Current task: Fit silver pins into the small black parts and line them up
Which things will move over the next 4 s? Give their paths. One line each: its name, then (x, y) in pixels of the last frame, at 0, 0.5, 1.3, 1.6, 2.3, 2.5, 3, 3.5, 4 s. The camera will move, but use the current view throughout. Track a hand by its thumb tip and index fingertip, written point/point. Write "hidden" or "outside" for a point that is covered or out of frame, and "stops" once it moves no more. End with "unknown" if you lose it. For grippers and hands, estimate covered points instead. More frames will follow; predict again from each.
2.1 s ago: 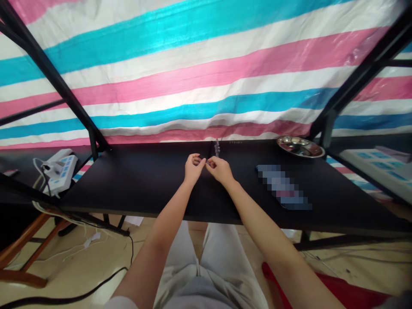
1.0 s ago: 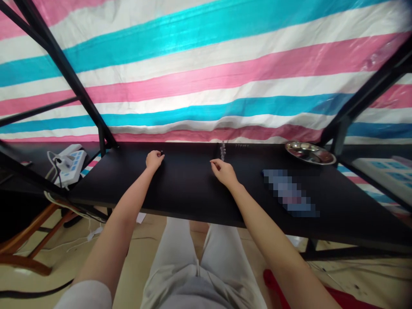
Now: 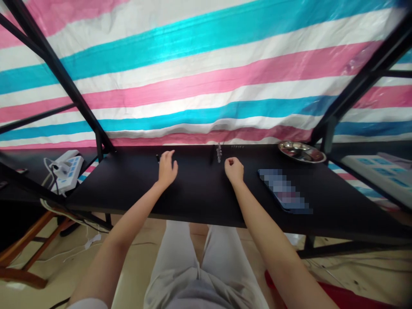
small black tube part: hidden hidden (183, 162) (182, 163) (188, 164) (189, 164) (191, 165) (197, 167) (196, 169)
silver pin: hidden hidden hidden (220, 159) (202, 162) (201, 163) (200, 164) hidden hidden
left hand: (175, 162)/(174, 150) (210, 165)/(214, 155) (185, 162)/(184, 161) (183, 163)/(182, 162) (187, 165)/(187, 163) (188, 166)/(188, 163) (190, 166)/(192, 162) (196, 172)/(200, 162) (196, 171)/(197, 169)
right hand: (228, 161)/(226, 161) (223, 165)/(222, 163) (218, 163)/(221, 162) (218, 163)/(220, 162) (204, 165)/(204, 167) (203, 166)/(204, 168) (202, 167)/(202, 169) (202, 168)/(203, 170) (202, 170)/(199, 169)

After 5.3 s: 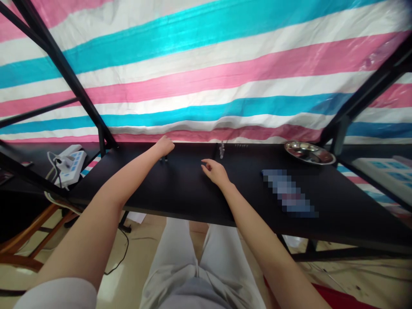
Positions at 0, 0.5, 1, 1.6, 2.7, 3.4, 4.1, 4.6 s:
small black tube part: hidden hidden hidden hidden hidden hidden (201, 158) (189, 161)
left hand: (175, 146)/(169, 150) (165, 149)/(165, 151) (162, 149)/(163, 151) (161, 149)/(162, 151) (161, 150)/(163, 151) (211, 162)/(217, 151) (203, 159)/(203, 157) (191, 161)/(191, 160)
right hand: (203, 166)/(201, 162) (203, 166)/(201, 163) (203, 166)/(201, 163) (203, 166)/(201, 163) (204, 166)/(201, 163) (219, 163)/(218, 160) (214, 163)/(218, 157) (213, 162)/(218, 157)

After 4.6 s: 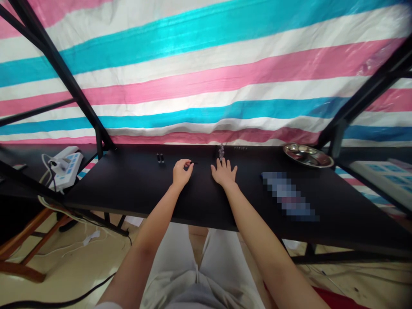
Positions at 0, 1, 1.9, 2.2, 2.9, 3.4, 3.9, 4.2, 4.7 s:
small black tube part: (189, 164) (188, 163) (191, 161) (194, 163) (202, 161) (169, 157) (167, 159) stops
silver pin: (221, 156) (204, 159) (205, 161) (206, 163) hidden hidden hidden hidden hidden
left hand: (191, 165)/(191, 163) (189, 164)/(188, 162) (191, 163)/(190, 160) (195, 165)/(194, 163) (201, 162)/(202, 162) (172, 151)/(168, 152) (166, 154)/(167, 155) stops
right hand: (213, 165)/(218, 159) (206, 167)/(204, 165) (212, 159)/(213, 162) (209, 160)/(209, 163) (210, 159)/(209, 163) (205, 165)/(203, 168) stops

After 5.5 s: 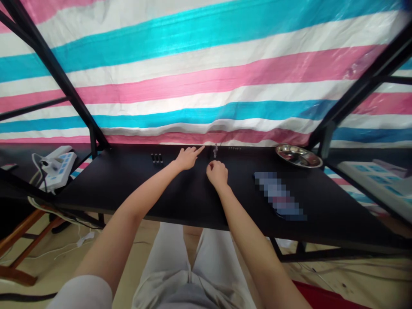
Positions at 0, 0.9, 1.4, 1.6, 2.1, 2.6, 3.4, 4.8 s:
small black tube part: hidden (205, 156) (183, 165) (183, 166) (183, 166) (183, 166) (180, 165) (189, 165)
silver pin: hidden hidden hidden hidden (217, 153) (201, 161) (196, 160) (198, 163)
left hand: (196, 157)/(203, 147) (204, 157)/(205, 156) (188, 163)/(186, 162) (187, 165)/(185, 164) (187, 166)/(185, 165) (186, 166)/(184, 165) (183, 164)/(182, 164) (189, 167)/(189, 164)
right hand: (210, 166)/(208, 166) (209, 167)/(209, 162) (206, 162)/(212, 157) (205, 160)/(212, 156) (205, 164)/(210, 156) (204, 165)/(204, 168) (203, 163)/(201, 164) (200, 164)/(198, 163)

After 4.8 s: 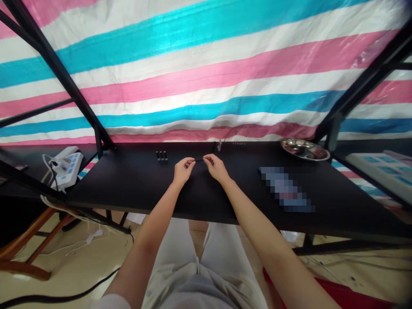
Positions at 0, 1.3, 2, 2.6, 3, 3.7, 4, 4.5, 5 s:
small black tube part: (194, 160) (175, 152) (170, 155) stops
left hand: (194, 163)/(195, 160) (173, 150)/(175, 151) (168, 149)/(170, 150) (169, 151)/(170, 151) (170, 152)/(171, 151) (178, 145)/(180, 143) (202, 149)/(206, 140) (213, 152)/(216, 143) (207, 151)/(207, 151)
right hand: (205, 159)/(203, 159) (204, 163)/(201, 164) (204, 163)/(201, 164) (204, 163)/(201, 164) (204, 163)/(201, 164) (204, 163)/(202, 164) (211, 160)/(207, 161) (215, 159)/(212, 158) (217, 159)/(216, 155)

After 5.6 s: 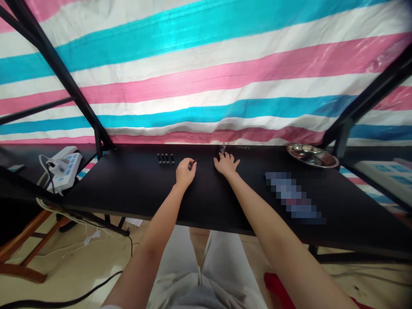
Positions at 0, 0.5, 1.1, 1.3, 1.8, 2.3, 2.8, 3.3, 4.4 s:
small black tube part: (192, 163) (189, 164) (192, 164) (192, 164) (201, 165) (202, 166) (205, 164) (212, 162) (208, 164)
silver pin: (223, 151) (213, 157) (210, 162) (208, 162) hidden hidden hidden hidden hidden
left hand: (195, 163)/(195, 163) (194, 163)/(192, 163) (195, 163)/(193, 162) (195, 163)/(194, 162) (202, 168)/(204, 162) (204, 168)/(204, 166) (206, 165)/(207, 163) (212, 163)/(214, 165) (206, 165)/(207, 165)
right hand: (216, 158)/(220, 154) (213, 165)/(214, 161) (216, 161)/(217, 161) (214, 162)/(216, 162) (216, 161)/(216, 161) (216, 161)/(216, 162) (215, 161)/(215, 163) (215, 164)/(212, 161) (205, 170)/(205, 170)

